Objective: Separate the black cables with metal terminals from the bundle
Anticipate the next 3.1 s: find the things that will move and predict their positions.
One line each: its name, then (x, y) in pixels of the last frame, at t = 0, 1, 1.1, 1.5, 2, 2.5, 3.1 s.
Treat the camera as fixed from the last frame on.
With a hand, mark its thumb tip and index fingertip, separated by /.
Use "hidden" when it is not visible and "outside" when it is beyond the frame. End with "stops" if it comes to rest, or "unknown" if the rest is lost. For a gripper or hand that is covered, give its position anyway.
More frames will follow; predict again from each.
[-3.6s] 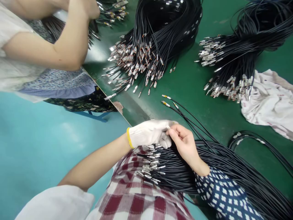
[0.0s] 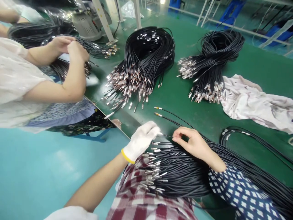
black cable with metal terminal: (171, 137) (161, 137) (161, 138) (161, 138) (163, 135) (163, 132) (177, 142)
left hand: (157, 127)/(155, 135) (160, 133)/(152, 142) (161, 133)/(152, 142) (161, 132)/(153, 143) (164, 132)/(153, 143) (162, 125)/(157, 136) (163, 141)/(164, 142)
right hand: (173, 137)/(174, 139) (158, 136)/(161, 145) (158, 136)/(161, 146) (158, 137)/(162, 147) (159, 136)/(162, 147) (163, 132)/(161, 140) (175, 121)/(175, 122)

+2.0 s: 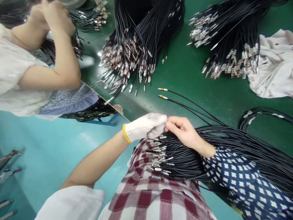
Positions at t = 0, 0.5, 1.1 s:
black cable with metal terminal: (168, 121) (168, 117) (185, 128)
left hand: (169, 117)/(156, 130) (167, 108)/(161, 122) (168, 126)/(170, 128)
right hand: (163, 122)/(167, 133) (168, 117)/(166, 126) (183, 103)/(183, 104)

